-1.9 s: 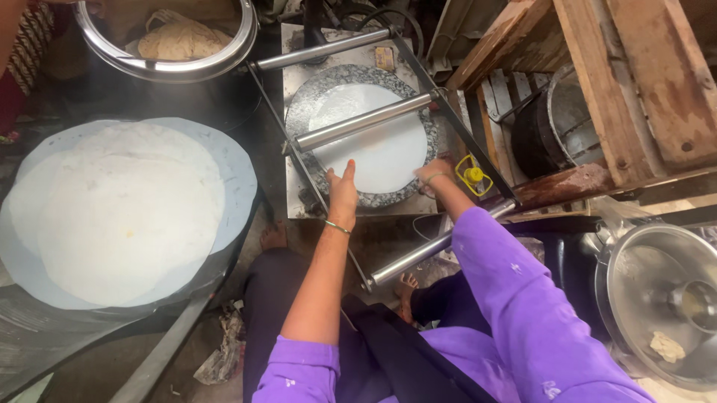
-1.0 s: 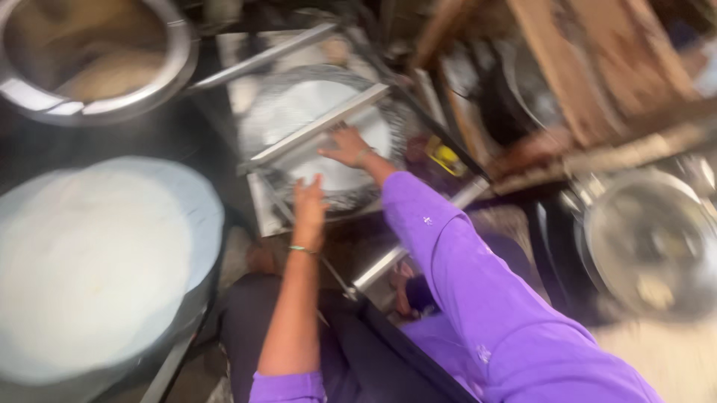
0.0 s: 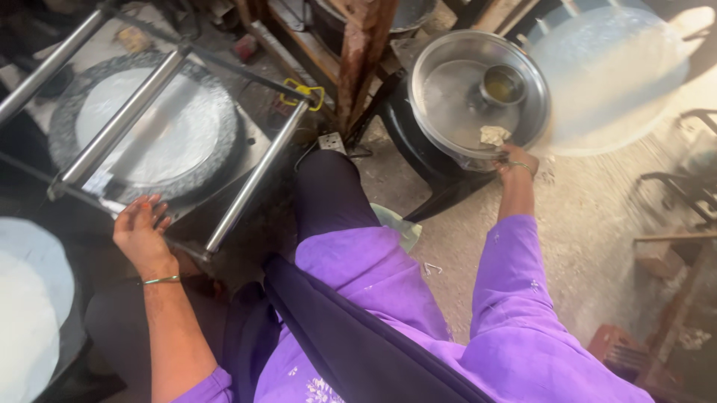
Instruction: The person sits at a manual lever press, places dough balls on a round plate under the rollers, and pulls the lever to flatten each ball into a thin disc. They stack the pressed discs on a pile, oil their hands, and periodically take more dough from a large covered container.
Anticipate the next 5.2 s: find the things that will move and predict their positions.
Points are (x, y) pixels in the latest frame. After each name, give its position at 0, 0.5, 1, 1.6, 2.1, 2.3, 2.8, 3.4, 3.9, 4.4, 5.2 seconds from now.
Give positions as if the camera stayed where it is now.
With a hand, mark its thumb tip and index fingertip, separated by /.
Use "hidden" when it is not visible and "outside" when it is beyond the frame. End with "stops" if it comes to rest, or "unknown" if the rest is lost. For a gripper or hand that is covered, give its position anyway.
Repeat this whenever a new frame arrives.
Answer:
wide steel basin: (478, 96) (485, 83) (430, 73) (147, 114) (53, 169) (27, 190) outside outside outside outside outside
small steel oil bowl: (502, 86) (509, 71) (453, 41) (175, 61) (80, 107) (60, 120) (25, 100) (125, 80) outside outside hidden
clear crinkled plastic cover: hidden hidden hidden (333, 89) (333, 89) (333, 89) (333, 89) (333, 89) hidden hidden (441, 103)
left hand: (144, 204)/(144, 199) (147, 213)/(150, 208) (233, 189)/(231, 179) (130, 207)/(137, 200) (70, 256)/(72, 245) (56, 267)/(56, 254) (49, 290)/(50, 281) (30, 319)/(49, 316) (11, 359)/(39, 360) (1, 316)/outside (61, 236)/(11, 240)
right hand: (502, 140)/(507, 144) (500, 131)/(504, 127) (485, 130)/(488, 120) (253, 140)/(252, 141) (71, 95)/(84, 90) (46, 112)/(53, 109) (8, 91)/(10, 86) (103, 67)/(106, 62) outside outside (402, 123)/(409, 117)

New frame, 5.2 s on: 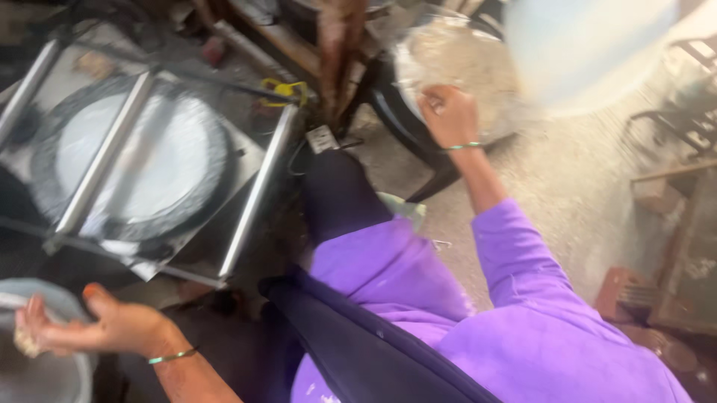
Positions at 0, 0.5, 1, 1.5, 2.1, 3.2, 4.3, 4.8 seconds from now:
clear crinkled plastic cover: (459, 69) (460, 57) (496, 28) (481, 32) stops
chunk of dough: hidden hidden hidden hidden (468, 117) (538, 17) (116, 192) outside
left hand: (87, 284)/(36, 299) (373, 123)/(369, 102) (425, 119)/(422, 105) (448, 120)/(420, 106) (431, 112)/(413, 104) (434, 100)/(423, 100) (114, 228)/(68, 197) outside
right hand: (418, 98)/(423, 90) (495, 94)/(496, 94) outside (454, 121)/(497, 90) (469, 102)/(467, 97) outside (139, 155)/(114, 150) (92, 142)/(85, 146)

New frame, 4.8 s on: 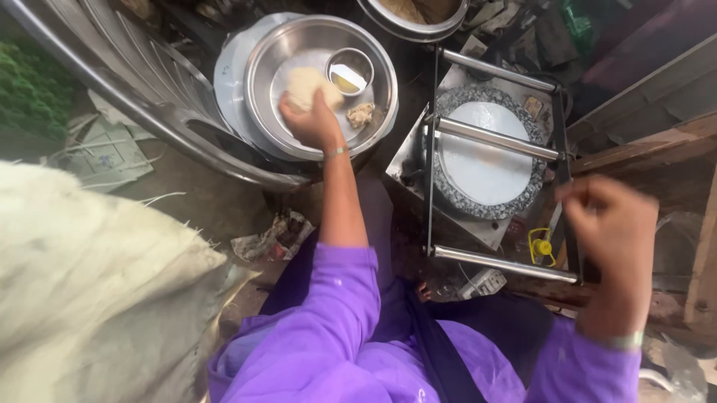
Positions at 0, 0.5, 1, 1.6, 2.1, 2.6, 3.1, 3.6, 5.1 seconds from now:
chunk of dough: (310, 87) (300, 110) hidden hidden hidden hidden hidden hidden hidden
left hand: (317, 87)/(285, 88) (315, 100)/(272, 97) (578, 254)/(584, 229) outside outside outside outside outside outside
right hand: (574, 196)/(567, 190) (618, 385)/(622, 401) outside outside outside outside outside outside outside

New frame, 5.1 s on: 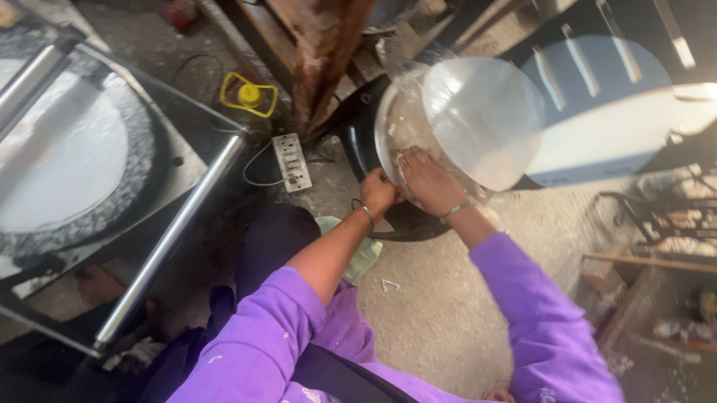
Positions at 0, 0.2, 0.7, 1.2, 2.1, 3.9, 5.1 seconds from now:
left hand: (395, 185)/(394, 182) (396, 183)/(397, 178) (399, 182)/(399, 175) (399, 183)/(400, 174) (423, 185)/(425, 198) (74, 299)/(49, 267) (403, 207)/(403, 192)
right hand: (413, 184)/(402, 163) (407, 182)/(399, 159) (417, 179)/(401, 162) (421, 186)/(418, 179) (622, 272)/(603, 217) (423, 229)/(405, 199) (407, 186)/(404, 170)

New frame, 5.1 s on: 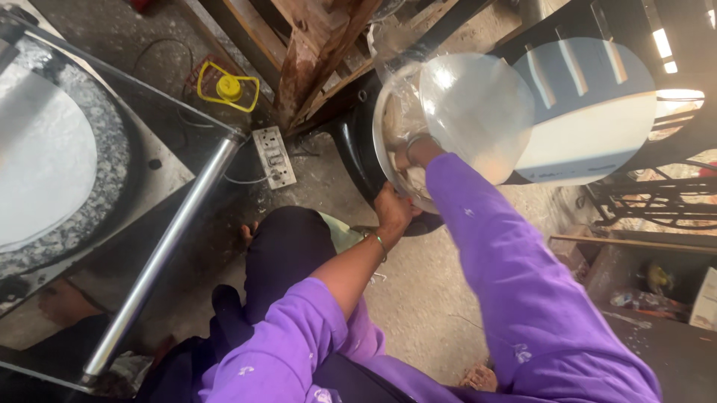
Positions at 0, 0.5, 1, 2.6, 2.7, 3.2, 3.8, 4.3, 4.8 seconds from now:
chunk of dough: (414, 176) (428, 188) (498, 215) hidden hidden outside hidden hidden hidden
left hand: (405, 197)/(405, 182) (404, 193)/(402, 184) (408, 190)/(405, 183) outside outside outside (248, 284)/(234, 261) (409, 168)/(390, 158) (406, 162)/(396, 158)
right hand: (408, 176)/(402, 159) (410, 175)/(417, 163) (526, 210)/(512, 188) outside outside (266, 249)/(278, 225) (438, 225)/(440, 201) (422, 170)/(409, 147) (411, 143)/(399, 108)

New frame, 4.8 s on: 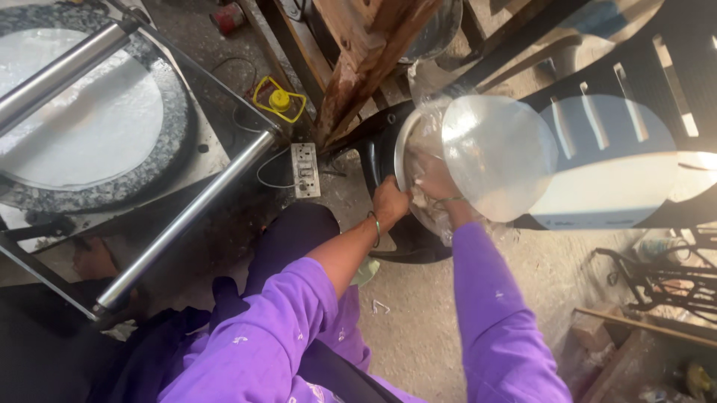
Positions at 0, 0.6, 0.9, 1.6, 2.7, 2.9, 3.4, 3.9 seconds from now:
chunk of dough: hidden hidden hidden (438, 210) outside outside outside hidden
left hand: (410, 191)/(402, 187) (410, 193)/(400, 188) (413, 199)/(403, 187) (411, 193)/(406, 186) outside outside outside (81, 249)/(44, 223)
right hand: (416, 175)/(410, 140) (413, 151)/(420, 131) (412, 161)/(415, 145) (445, 230)/(437, 214) (256, 236)/(254, 237) (324, 203)/(325, 209) (396, 209)/(401, 204) (423, 237)/(431, 217)

